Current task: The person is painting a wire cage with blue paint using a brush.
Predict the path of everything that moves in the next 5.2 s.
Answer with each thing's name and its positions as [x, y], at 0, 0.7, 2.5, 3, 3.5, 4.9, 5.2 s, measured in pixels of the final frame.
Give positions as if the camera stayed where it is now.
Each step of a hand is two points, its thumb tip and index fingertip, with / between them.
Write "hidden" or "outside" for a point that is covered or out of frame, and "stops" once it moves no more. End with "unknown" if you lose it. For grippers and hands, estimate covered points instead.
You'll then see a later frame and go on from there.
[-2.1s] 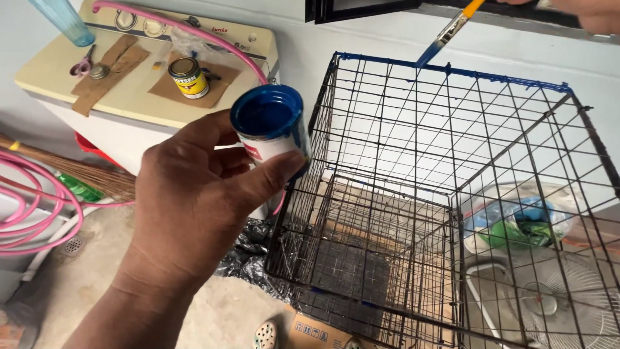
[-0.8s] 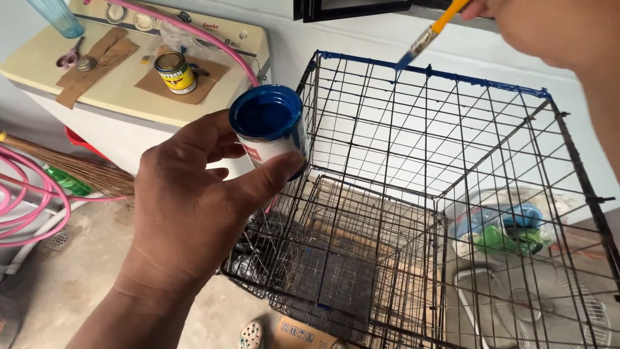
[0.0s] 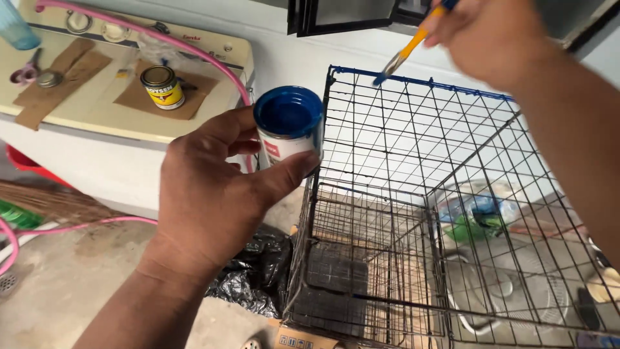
open can of blue paint with white label: [289, 128] [285, 127] [358, 150] [365, 149] [360, 156] [363, 160] [363, 162]
yellow-handled paintbrush: [415, 41] [415, 48] hidden [384, 38] hidden [363, 31] [360, 21]
left hand: [312, 161]/[286, 121] [296, 162]/[289, 123] [377, 180]/[336, 135] [382, 179]/[341, 132] [379, 186]/[336, 139] [384, 191]/[333, 141] [386, 191]/[338, 147]
right hand: [449, 29]/[436, 24] [438, 24]/[445, 37] unknown

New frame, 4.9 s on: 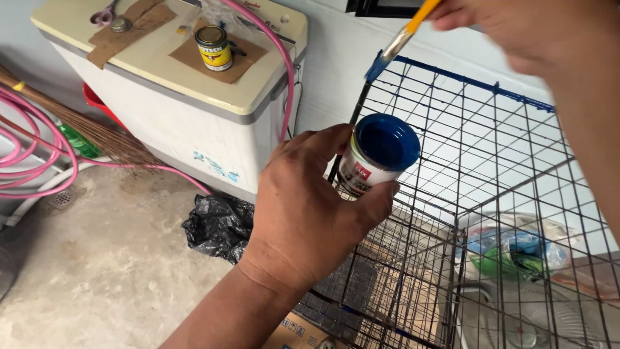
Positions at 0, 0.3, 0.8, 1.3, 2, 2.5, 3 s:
open can of blue paint with white label: [378, 155] [377, 157] [379, 159] [376, 157] [359, 110] [363, 81] [360, 92]
yellow-handled paintbrush: [415, 23] [415, 12] [425, 14] [411, 32] outside hidden hidden
left hand: [391, 190]/[352, 130] [393, 191]/[356, 136] [391, 191]/[361, 146] [390, 188]/[361, 144] [371, 140]/[349, 104] [371, 112]/[348, 76] [366, 123]/[347, 89]
right hand: outside/[432, 3] outside/[446, 1] outside [420, 22]/[427, 3] outside unknown

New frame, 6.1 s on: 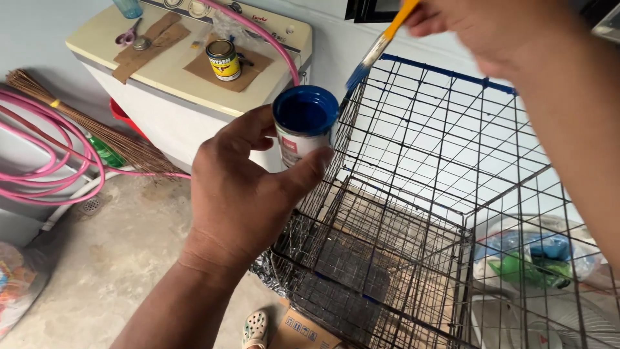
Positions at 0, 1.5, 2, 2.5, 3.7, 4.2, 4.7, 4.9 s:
open can of blue paint with white label: [305, 126] [303, 126] [297, 126] [297, 124] [287, 109] [233, 121] [207, 128] [205, 126]
yellow-handled paintbrush: [393, 29] [392, 32] [389, 35] [387, 38] [397, 52] [412, 86] [411, 89] [432, 91]
left hand: [327, 153]/[300, 121] [321, 153]/[294, 122] [319, 155]/[288, 124] [320, 150]/[290, 118] [303, 137]/[275, 105] [239, 153]/[235, 113] [209, 160]/[213, 126] [206, 157]/[211, 125]
right hand: outside/[402, 9] outside/[415, 19] unknown

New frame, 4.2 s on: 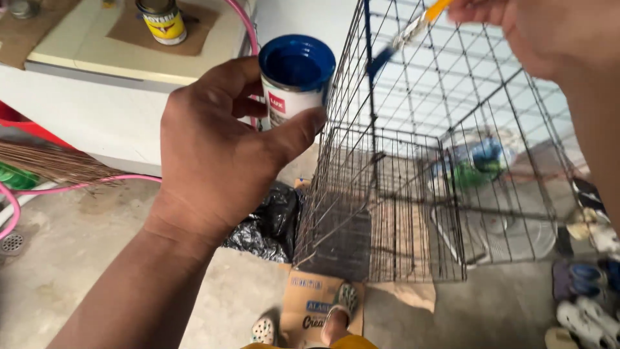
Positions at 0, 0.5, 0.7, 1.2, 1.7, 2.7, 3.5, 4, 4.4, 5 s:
open can of blue paint with white label: [295, 80] [260, 97] [260, 94] [277, 92] [312, 67] [316, 44] [270, 30] [296, 31] [323, 20] [319, 19]
yellow-handled paintbrush: [424, 19] [439, 20] [470, 17] [490, 10] outside outside outside outside outside outside
left hand: [318, 118]/[287, 73] [277, 135]/[261, 94] [276, 132]/[261, 92] [296, 130]/[276, 85] [330, 110]/[298, 63] [338, 79]/[299, 41] [291, 68]/[273, 31] [311, 67]/[293, 34] [342, 58]/[316, 19] [340, 55]/[308, 12]
right hand: outside/[472, 5] outside outside outside outside outside outside outside outside outside

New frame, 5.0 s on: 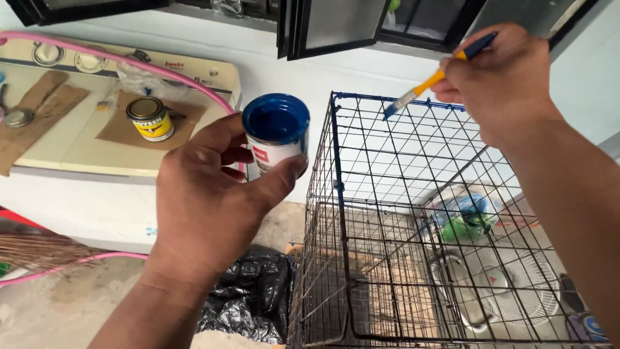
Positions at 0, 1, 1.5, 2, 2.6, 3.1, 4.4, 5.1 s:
open can of blue paint with white label: [277, 134] [265, 149] [326, 134] [342, 147] [342, 147] [344, 156] [377, 190] [384, 193]
yellow-handled paintbrush: [435, 79] [448, 72] [468, 77] [486, 107] [506, 117] [558, 79] [483, 101] [455, 97]
left hand: [296, 164]/[268, 126] [284, 177]/[261, 148] [341, 161]/[316, 128] [358, 175]/[337, 146] [357, 175]/[334, 147] [358, 183]/[336, 151] [389, 219]/[352, 166] [394, 221]/[361, 173]
right hand: [449, 60]/[467, 50] [474, 51]/[487, 45] [565, 62]/[523, 71] [561, 85]/[551, 81] [583, 101]/[542, 108] outside/[594, 93] [497, 100]/[509, 97] [480, 91]/[481, 91]

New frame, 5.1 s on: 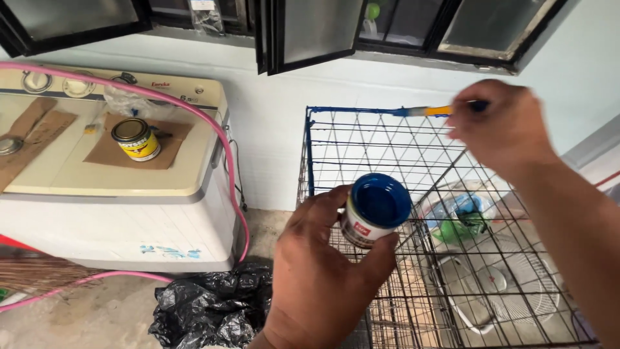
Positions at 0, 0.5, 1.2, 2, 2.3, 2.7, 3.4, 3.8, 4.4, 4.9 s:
yellow-handled paintbrush: [439, 111] [396, 100] [352, 108] [345, 94] [342, 103] [343, 94] [374, 98] [382, 122] [369, 117] [412, 106]
right hand: [462, 105]/[463, 104] [419, 93]/[417, 94] [374, 96]/[372, 96] [356, 90]/[355, 91] [357, 89]/[357, 91] [359, 81]/[358, 82] [391, 87]/[388, 87] [394, 116]/[392, 117] [386, 109]/[383, 110] [429, 102]/[425, 101]

